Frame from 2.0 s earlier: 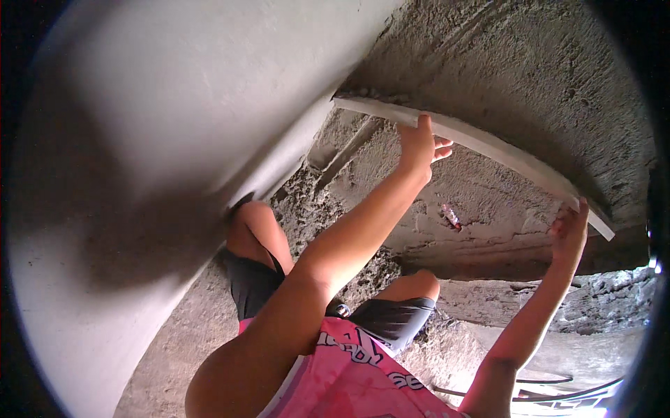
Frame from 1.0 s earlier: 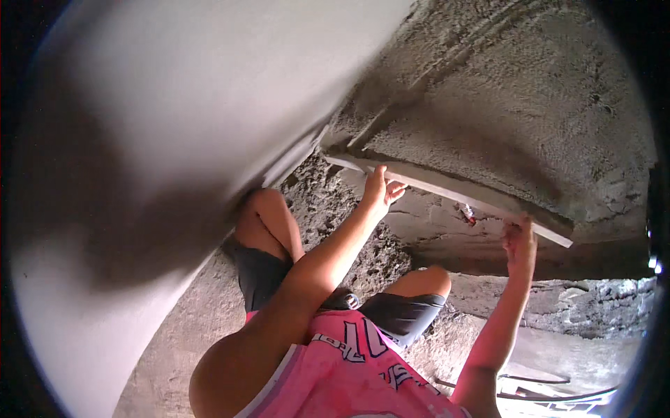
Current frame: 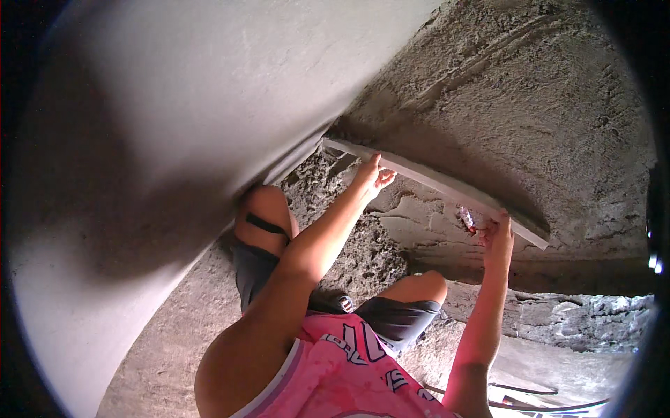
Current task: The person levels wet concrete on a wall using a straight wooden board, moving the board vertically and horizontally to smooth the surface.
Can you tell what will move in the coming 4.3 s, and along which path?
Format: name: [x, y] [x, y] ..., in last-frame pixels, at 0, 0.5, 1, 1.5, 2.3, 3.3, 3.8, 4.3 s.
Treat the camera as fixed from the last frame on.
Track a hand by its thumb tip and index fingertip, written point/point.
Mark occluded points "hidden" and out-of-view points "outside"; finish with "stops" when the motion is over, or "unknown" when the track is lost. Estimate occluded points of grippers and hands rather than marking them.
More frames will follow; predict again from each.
long straight screed board: [440, 182] [471, 172] [498, 160] [530, 153] [526, 166] [482, 176] [514, 162] [536, 155]
left hand: [379, 153]/[384, 157] [405, 137]/[411, 144] [433, 121]/[436, 132] [466, 110]/[465, 119] [464, 124]/[454, 132] [421, 140]/[426, 150] [455, 120]/[454, 127] [481, 108]/[483, 120]
right hand: [506, 211]/[491, 215] [548, 212]/[535, 213] [579, 215]/[568, 210] [607, 220]/[597, 211] [610, 247]/[598, 237] [557, 228]/[544, 224] [589, 228]/[579, 220] [609, 232]/[595, 229]

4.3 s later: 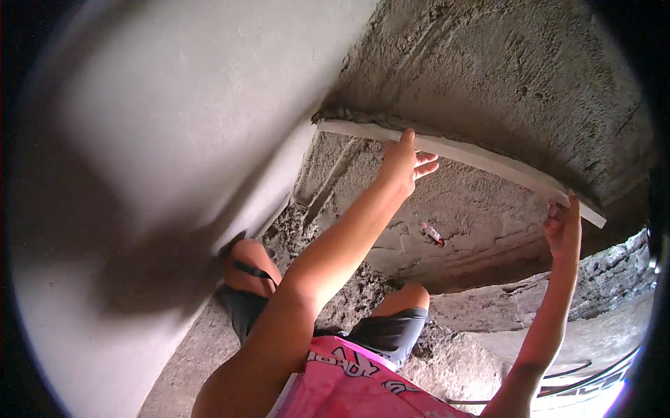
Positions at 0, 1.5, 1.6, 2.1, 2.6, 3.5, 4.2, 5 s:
long straight screed board: [473, 155] [458, 172] [462, 168] [471, 164] [489, 153] [517, 121] [529, 128] [427, 230]
left hand: [410, 131]/[418, 140] [402, 147]/[410, 154] [405, 142]/[409, 148] [414, 137]/[418, 143] [434, 119]/[439, 130] [474, 78]/[474, 90] [479, 78]/[471, 81] [341, 242]/[353, 246]
right hand: [574, 194]/[558, 198] [549, 221]/[535, 219] [555, 216]/[542, 213] [563, 213]/[550, 214] [578, 213]/[564, 213] [597, 206]/[587, 201] [593, 209]/[582, 203] [488, 228]/[475, 238]

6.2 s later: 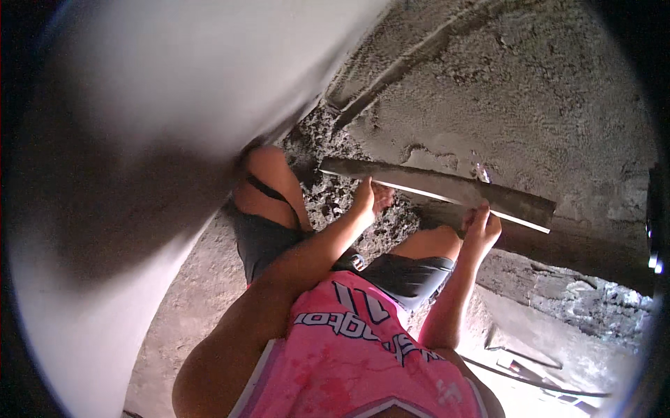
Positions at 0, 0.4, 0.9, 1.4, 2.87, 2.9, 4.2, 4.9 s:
long straight screed board: [434, 187] [425, 195] [409, 204] [367, 125] [463, 156] [465, 156] [487, 153] [483, 147]
left hand: [368, 175]/[381, 182] [365, 168]/[374, 175] [344, 168]/[360, 176] [342, 143]/[358, 149] [475, 118]/[453, 110] [477, 120]/[455, 112] [525, 119]/[496, 122] [528, 111]/[500, 116]
right hand: [488, 201]/[474, 213] [474, 226]/[461, 237] [434, 222]/[442, 222] [396, 163]/[413, 166] [461, 200]/[454, 192] [462, 200]/[455, 192] [470, 195]/[461, 186] [460, 193]/[450, 186]

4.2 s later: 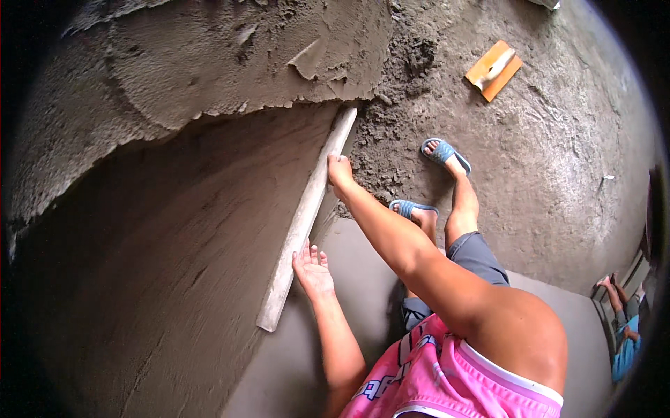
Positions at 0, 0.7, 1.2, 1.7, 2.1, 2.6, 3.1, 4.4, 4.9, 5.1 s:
long straight screed board: [309, 207] [311, 217] [308, 208] [296, 224] [285, 235] [266, 260] [306, 222] [263, 258] [302, 217] [300, 221]
left hand: [293, 255]/[304, 245] [294, 265]/[304, 254] [294, 251]/[303, 240] [280, 274]/[289, 262] [269, 294]/[277, 282] [253, 336]/[262, 322] [296, 261]/[303, 252] [245, 343]/[254, 329] [286, 263]/[293, 255] [283, 270]/[290, 260]
right hand: [330, 153]/[328, 158] [336, 164]/[335, 165] [330, 147]/[330, 151] [323, 157]/[324, 160] [313, 160]/[314, 164] [294, 196]/[297, 197] [333, 139]/[332, 145] [286, 180]/[293, 180] [336, 130]/[332, 136] [331, 131]/[330, 136]

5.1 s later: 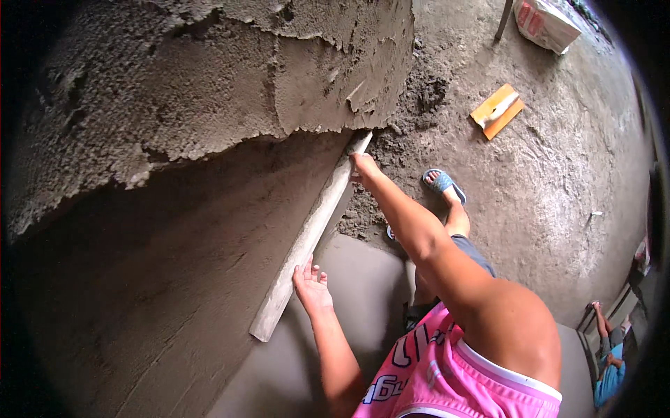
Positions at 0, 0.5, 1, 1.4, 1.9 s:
long straight screed board: [314, 228] [303, 239] [286, 252] [295, 267] [314, 226]
left hand: [295, 268]/[302, 261] [280, 294]/[287, 284] [259, 321]/[268, 307] [272, 321]/[279, 312] [294, 270]/[300, 261]
right hand: [349, 153]/[347, 157] [344, 159]/[343, 163] [328, 167]/[329, 170] [341, 186]/[339, 189] [350, 154]/[348, 157]

